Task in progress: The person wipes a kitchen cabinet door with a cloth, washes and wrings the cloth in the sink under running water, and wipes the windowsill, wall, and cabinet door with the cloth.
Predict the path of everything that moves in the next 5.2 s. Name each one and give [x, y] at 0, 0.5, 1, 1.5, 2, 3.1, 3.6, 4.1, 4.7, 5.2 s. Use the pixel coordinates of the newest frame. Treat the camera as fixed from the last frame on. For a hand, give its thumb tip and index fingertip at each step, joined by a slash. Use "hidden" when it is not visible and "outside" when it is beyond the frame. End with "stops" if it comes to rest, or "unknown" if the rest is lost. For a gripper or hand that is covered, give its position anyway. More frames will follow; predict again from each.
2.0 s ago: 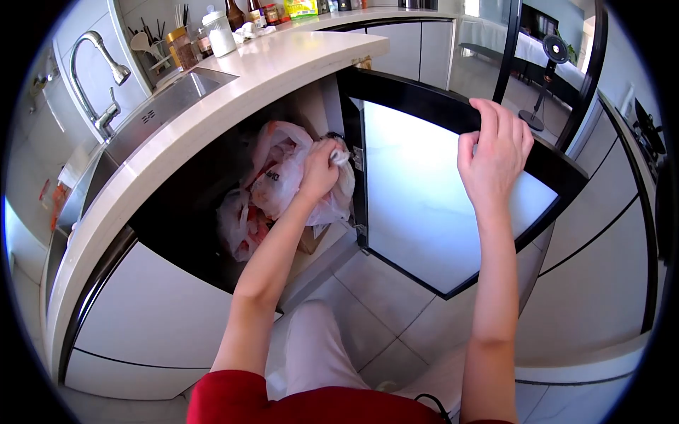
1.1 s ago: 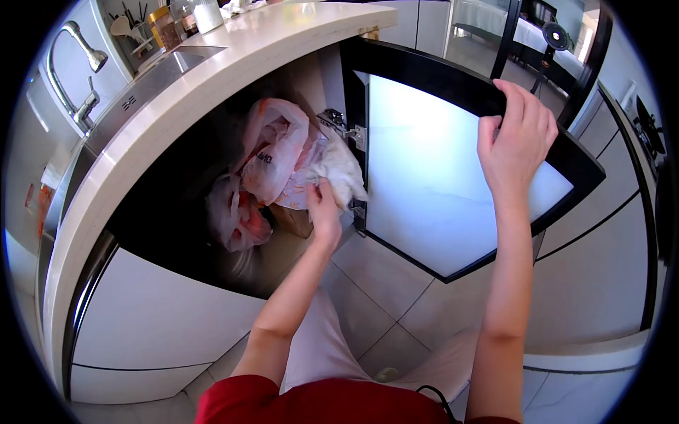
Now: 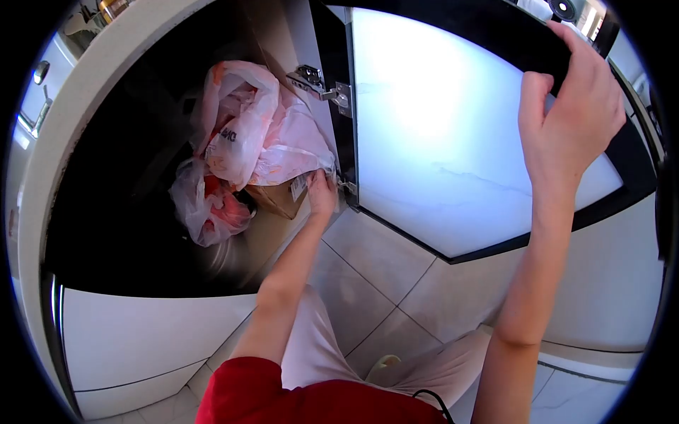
white cleaning cloth: [327, 177] [336, 185] [341, 233] [362, 231] [360, 234] [316, 300] [319, 319] [340, 255] [348, 326] [389, 237]
black-framed white cabinet door: [462, 127] [465, 138] [463, 148] [449, 173] stops
left hand: [328, 178]/[323, 169] [333, 184]/[325, 166] [332, 242]/[336, 235] [347, 236]/[357, 222] [337, 246]/[343, 238] [276, 338]/[275, 330] [277, 317]/[278, 310] [283, 263]/[290, 255] [370, 118]/[397, 116] [344, 103]/[371, 94]
right hand: [555, 70]/[552, 21] [536, 64]/[534, 32] [542, 86]/[545, 47] [429, 192]/[418, 167] [340, 245]/[337, 228] [327, 303]/[315, 299] [326, 328]/[316, 323] [336, 264]/[334, 254] [343, 334]/[338, 331] [400, 254]/[386, 240]

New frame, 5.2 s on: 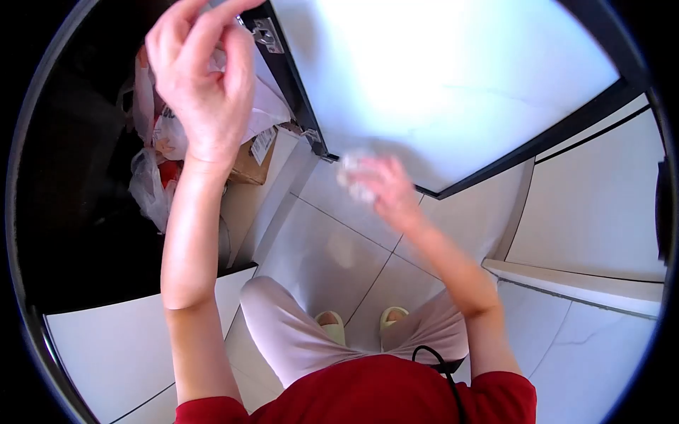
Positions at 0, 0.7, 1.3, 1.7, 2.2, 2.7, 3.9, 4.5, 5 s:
white cleaning cloth: [359, 176] [392, 176] [413, 191] [388, 172] [419, 148] [479, 60] hidden hidden hidden
black-framed white cabinet door: [435, 74] [427, 74] [432, 75] [420, 56] [420, 56] [420, 56] outside hidden outside
left hand: [235, 21]/[263, 1] [321, 44]/[341, 49] outside [365, 148]/[358, 139] [400, 127]/[397, 119] [439, 4]/[444, 20] unknown
right hand: [375, 193]/[355, 179] [395, 189]/[391, 181] [418, 191]/[417, 184] [390, 173]/[388, 162] [461, 130]/[430, 114] [523, 46]/[490, 40] unknown

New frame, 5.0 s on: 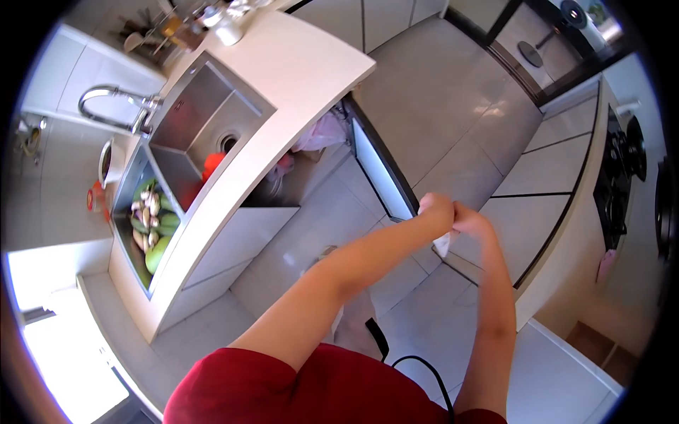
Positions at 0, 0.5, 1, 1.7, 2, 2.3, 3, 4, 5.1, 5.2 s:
white cleaning cloth: [443, 240] [319, 222] [273, 207] [248, 221] [155, 182] [166, 162] [166, 152] [196, 146] [189, 146] [191, 143]
black-framed white cabinet door: [382, 170] [309, 181] [268, 186] hidden hidden hidden hidden hidden hidden hidden
chrome gooseneck faucet: [98, 98] [98, 98] [98, 98] [98, 98] [98, 98] [98, 98] [77, 117] [99, 115] stops
left hand: [443, 226]/[441, 220] [318, 231]/[316, 224] [264, 213]/[263, 205] [239, 223]/[240, 214] [136, 197]/[142, 185] [155, 166]/[165, 165] [161, 151]/[166, 142] [181, 149]/[192, 139] [183, 152]/[192, 139] [185, 153]/[194, 140]
right hand: [442, 227]/[441, 221] [312, 220]/[305, 206] [274, 199]/[270, 189] [246, 208]/[240, 203] [170, 146]/[162, 142] [172, 138]/[166, 142] [116, 124]/[115, 124] [193, 127]/[199, 136] [187, 150]/[189, 151] [185, 153]/[183, 149]

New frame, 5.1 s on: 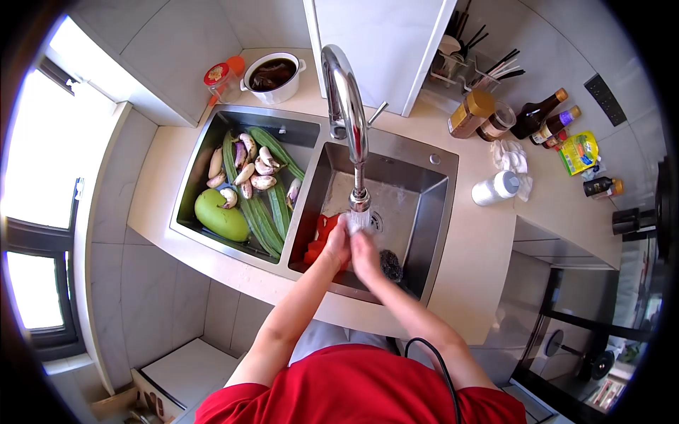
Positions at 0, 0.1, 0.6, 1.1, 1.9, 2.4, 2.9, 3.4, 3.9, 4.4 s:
white cleaning cloth: [355, 228] [360, 228] [362, 227] [356, 224] [360, 227] [354, 221] [364, 225] [362, 227] [367, 212] [366, 214]
left hand: [344, 216]/[362, 216] [344, 217]/[362, 218] [353, 224]/[369, 223] [345, 215]/[363, 214] [344, 210]/[353, 216] [347, 215]/[364, 213] [363, 211]/[371, 213] [364, 210]/[372, 216] [367, 215]/[379, 212] [355, 204]/[369, 204]
right hand: [353, 239]/[352, 235] [349, 238]/[350, 229] [370, 216]/[368, 214] [361, 239]/[360, 235] [378, 215]/[373, 215] [339, 222]/[354, 216] [367, 197]/[375, 204] [369, 194]/[377, 197] [364, 196]/[379, 193] [369, 207]/[380, 194]

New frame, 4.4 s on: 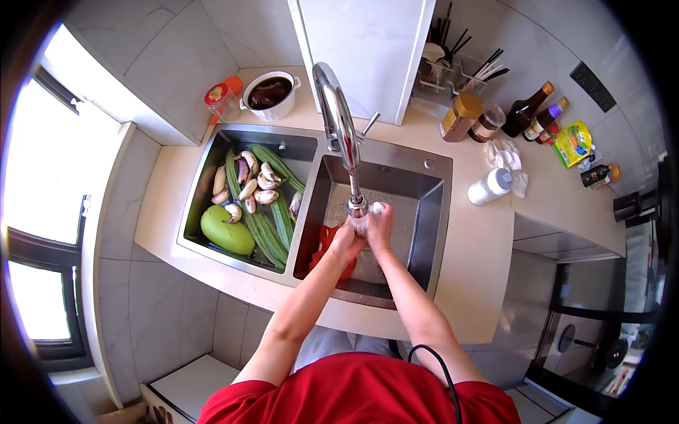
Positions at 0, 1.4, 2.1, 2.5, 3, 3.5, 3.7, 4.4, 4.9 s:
white cleaning cloth: [366, 220] [362, 221] [364, 231] [394, 205] [385, 200] [391, 204] [397, 206] [396, 206] [398, 218]
chrome gooseneck faucet: [335, 104] [335, 104] [346, 90] [367, 78] stops
left hand: [355, 212]/[368, 211] [363, 212]/[369, 216] [377, 203]/[375, 186] [409, 182]/[396, 171] [378, 189]/[389, 189] [385, 188]/[391, 191] [389, 185]/[397, 190] [395, 187]/[398, 190] [402, 191]/[407, 200]
right hand: [368, 214]/[378, 201] [365, 207]/[373, 204] [364, 216]/[359, 215] [402, 184]/[393, 187] [386, 197]/[386, 191] [399, 192]/[401, 187] [409, 192]/[409, 189] [410, 189]/[403, 191] [403, 199]/[390, 202]

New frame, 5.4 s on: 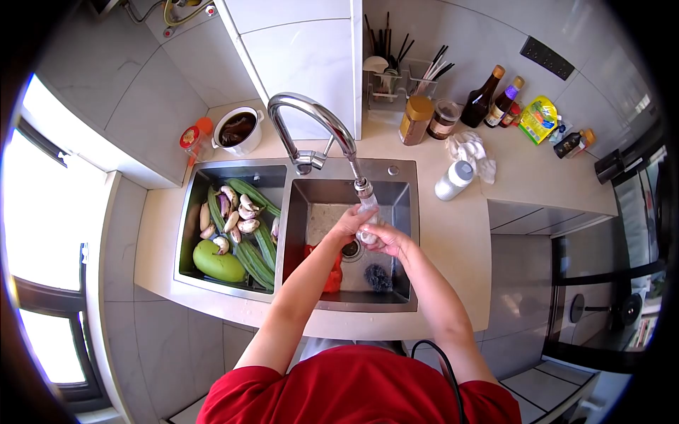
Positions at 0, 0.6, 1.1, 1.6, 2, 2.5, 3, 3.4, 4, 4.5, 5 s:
white cleaning cloth: [367, 231] [358, 248] [360, 251] [374, 260] [369, 256] [352, 247] [385, 254] [381, 257] [382, 265] stops
red plastic bag: [329, 273] [329, 273] [329, 273] [319, 266] [309, 271] [315, 279] [346, 269] [346, 268] [339, 271] stops
left hand: [375, 209]/[377, 209] [356, 215]/[351, 218] [336, 157]/[328, 139] [309, 288]/[311, 279] [320, 255]/[320, 245] [337, 229]/[343, 223] [335, 270]/[333, 270] [343, 268]/[345, 261] [322, 275]/[316, 255] [317, 278]/[314, 258] [321, 284]/[321, 256]
right hand: [364, 226]/[362, 230] [352, 251]/[358, 250] [354, 264]/[360, 258] [368, 270]/[372, 264] [360, 269]/[364, 257] [345, 260]/[343, 249] [379, 263]/[379, 257] [377, 269]/[377, 257] [379, 276]/[386, 265] stops

